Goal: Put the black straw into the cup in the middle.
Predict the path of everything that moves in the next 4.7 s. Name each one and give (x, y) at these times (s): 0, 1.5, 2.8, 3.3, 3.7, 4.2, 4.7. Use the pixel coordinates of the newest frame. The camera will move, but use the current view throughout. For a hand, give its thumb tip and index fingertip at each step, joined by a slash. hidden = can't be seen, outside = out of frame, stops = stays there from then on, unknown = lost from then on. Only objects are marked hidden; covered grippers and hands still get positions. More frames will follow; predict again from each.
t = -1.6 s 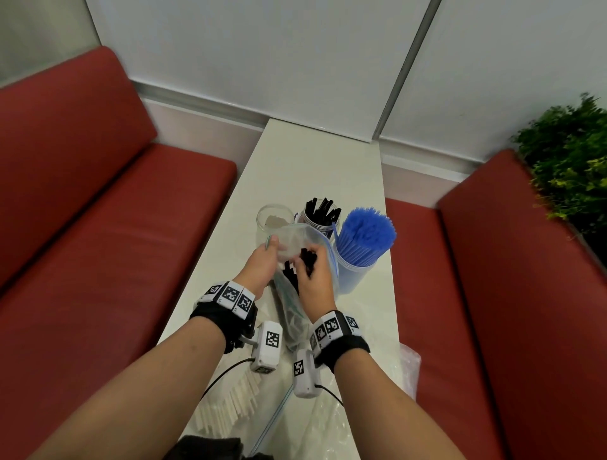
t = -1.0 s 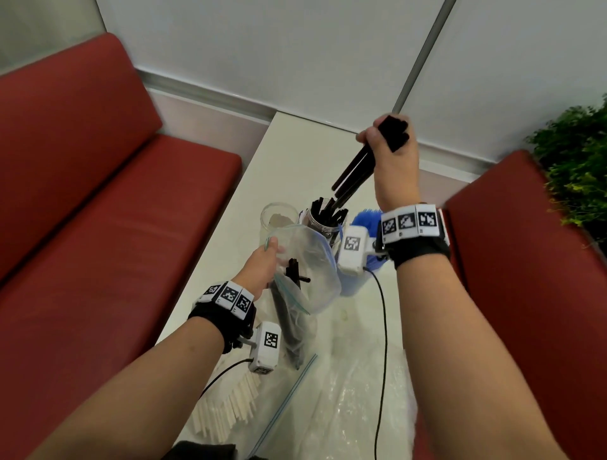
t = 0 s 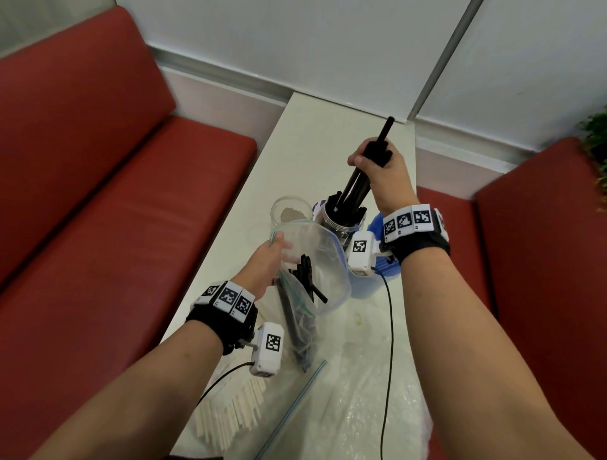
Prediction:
clear zip bag for black straws: (305, 281) (298, 282) (307, 288) (310, 296) (310, 289) stops
bunch of black straws: hidden hidden (323, 279) (361, 215) (364, 181) (366, 168) (367, 162)
left hand: (279, 231)/(293, 246) (280, 231)/(293, 246) (283, 256)/(294, 268) (282, 253)/(292, 264) (279, 247)/(290, 260) stops
right hand: (358, 163)/(360, 153) (308, 199)/(342, 183) (309, 280)/(314, 265) (365, 184)/(367, 177) (368, 157)/(366, 149) (373, 139)/(372, 132) (372, 135)/(370, 128)

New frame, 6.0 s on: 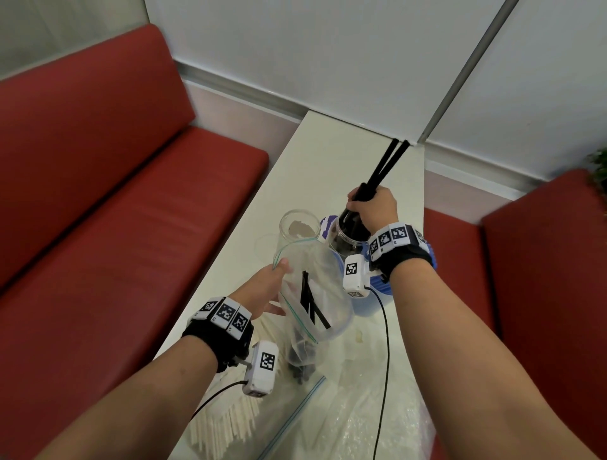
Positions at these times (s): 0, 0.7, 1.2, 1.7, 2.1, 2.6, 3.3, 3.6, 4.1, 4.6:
clear zip bag for black straws: (311, 300) (311, 300) (312, 300) (312, 301) (309, 302) (311, 303) (304, 317) (297, 327) (304, 319) (328, 320)
bunch of black straws: (366, 194) (378, 185) (374, 190) (362, 195) hidden hidden hidden hidden hidden hidden
bunch of black straws: hidden hidden hidden hidden hidden hidden hidden hidden (305, 318) (318, 325)
left hand: (286, 258)/(295, 271) (286, 258)/(295, 273) (288, 258)/(296, 272) (288, 257)/(296, 272) (286, 256)/(294, 271) (289, 256)/(298, 269) (301, 301)/(304, 308) (308, 326)/(308, 325) (282, 277)/(279, 281) (320, 297)/(314, 296)
right hand: (351, 207)/(350, 199) (363, 178)/(361, 182) (354, 196)/(354, 197) (369, 165)/(368, 158) (330, 201)/(342, 182) (316, 231)/(335, 222) (298, 313)/(309, 307) (301, 356)/(305, 344) (292, 324)/(299, 317) (312, 321)/(306, 333)

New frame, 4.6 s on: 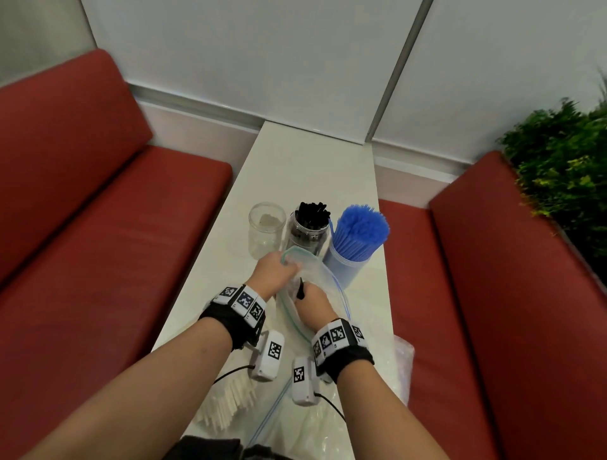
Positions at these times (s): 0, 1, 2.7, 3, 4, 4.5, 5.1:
clear zip bag for black straws: (308, 289) (314, 340) (314, 340) (314, 340) (308, 318) (309, 314) (310, 308)
bunch of black straws: (301, 290) (339, 183) hidden hidden hidden hidden hidden
bunch of black straws: hidden (293, 353) (293, 353) (293, 353) (297, 331) (300, 319) (314, 307)
left hand: (299, 265)/(294, 266) (307, 237)/(294, 209) (311, 222)/(306, 204) (293, 213)/(293, 202) (319, 311)/(300, 305) (309, 303)/(307, 284) (314, 290)/(312, 274)
right hand: (295, 288)/(292, 298) (329, 148)/(339, 157) (310, 213)/(316, 192) (296, 208)/(299, 189) (315, 316)/(324, 303) (316, 306)/(316, 308) (315, 289)/(311, 293)

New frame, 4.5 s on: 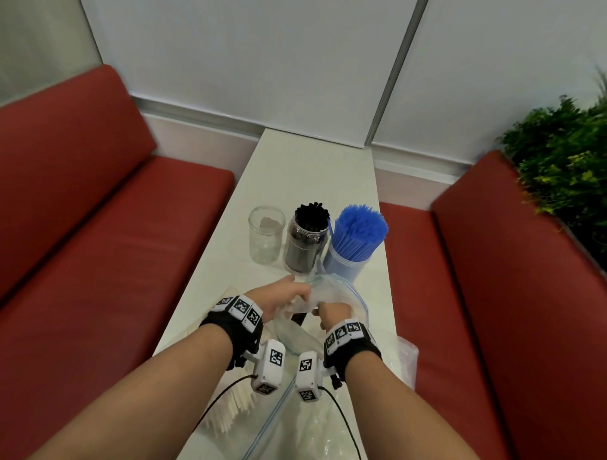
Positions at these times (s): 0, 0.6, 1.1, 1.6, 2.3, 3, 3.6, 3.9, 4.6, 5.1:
clear zip bag for black straws: (308, 313) (308, 306) (304, 307) (306, 315) (305, 313) (296, 314) (283, 277) stops
bunch of black straws: (300, 319) (314, 306) (316, 297) (306, 292) (303, 289) (352, 217) (329, 208) (340, 190) (331, 185) hidden
left hand: (307, 302)/(306, 283) (312, 289)/(310, 273) (310, 272)/(308, 283) (294, 269)/(303, 271) (293, 272)/(297, 273) (290, 253)/(296, 253) (299, 219)/(300, 230) (318, 234)/(295, 194) (321, 238)/(302, 197) (316, 223)/(314, 205)
right hand: (316, 306)/(316, 308) (315, 289)/(311, 293) (301, 287)/(299, 283) (302, 292)/(298, 286) (287, 281)/(285, 284) (342, 175)/(353, 194) (322, 198)/(322, 201) (332, 187)/(334, 190) (322, 189)/(323, 189) (287, 187)/(300, 169)

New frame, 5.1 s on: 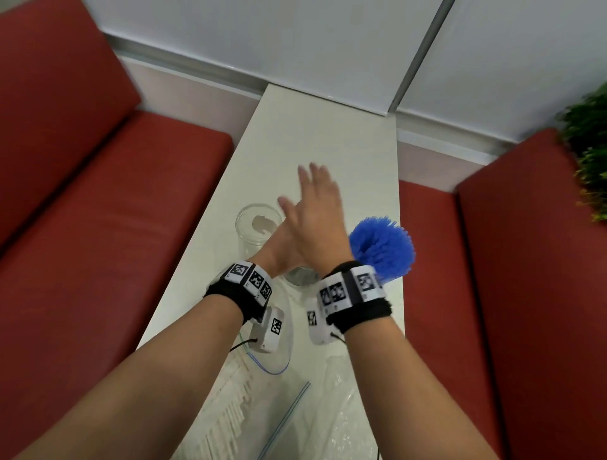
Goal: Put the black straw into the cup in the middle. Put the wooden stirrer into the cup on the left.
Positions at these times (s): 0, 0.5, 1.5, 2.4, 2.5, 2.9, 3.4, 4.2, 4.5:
clear zip bag for black straws: (266, 346) (266, 346) (306, 328) (373, 361) (374, 359) (379, 353) (311, 329) (371, 366) (356, 398)
left hand: (321, 240)/(320, 214) (304, 247)/(308, 209) (259, 242)/(273, 240) (308, 228)/(310, 244) (289, 219)/(292, 239) (304, 328)/(311, 321) (316, 259)/(332, 275) (297, 257)/(309, 246) (302, 233)/(286, 252)
right hand: (282, 199)/(303, 171) (286, 240)/(294, 216) (376, 325)/(377, 346) (452, 313)/(445, 305) (472, 306)/(457, 302) (505, 302)/(483, 307) (338, 330)/(348, 292) (466, 323)/(451, 313) (472, 328)/(429, 337)

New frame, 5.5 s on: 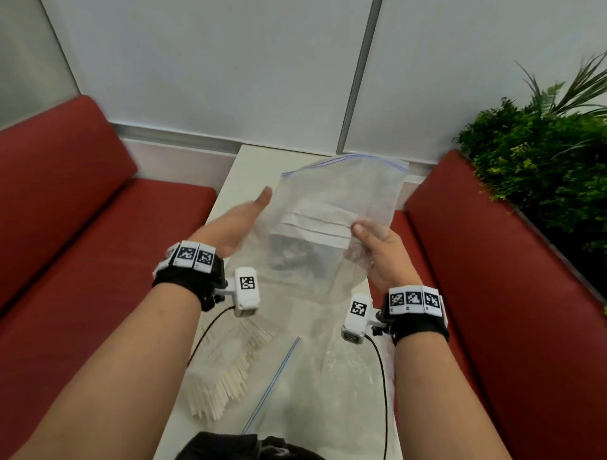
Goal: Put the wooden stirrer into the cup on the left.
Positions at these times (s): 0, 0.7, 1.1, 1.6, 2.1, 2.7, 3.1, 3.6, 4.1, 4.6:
clear zip bag for black straws: (327, 226) (325, 276) (374, 289) (376, 346) (345, 370) (339, 357) stops
zip bag of wooden stirrers: (232, 370) (232, 370) (232, 370) (232, 370) (205, 359) (235, 324) (245, 307) (257, 295) (262, 300) (258, 304)
left hand: (273, 189)/(272, 211) (303, 235)/(307, 246) (361, 242)/(337, 219) (357, 336)/(359, 327) (295, 355)/(277, 342) (255, 296)/(252, 300) (235, 272)/(240, 277) (231, 251)/(230, 265) (219, 287)/(235, 290) (242, 316)/(250, 315)
right hand: (353, 230)/(350, 225) (357, 265)/(370, 217) (363, 299)/(365, 296) (355, 345)/(379, 321) (333, 379)/(352, 347) (250, 312)/(250, 314) (250, 284)/(246, 287) (294, 284)/(288, 281) (285, 277)/(294, 276) (279, 311)/(266, 289)

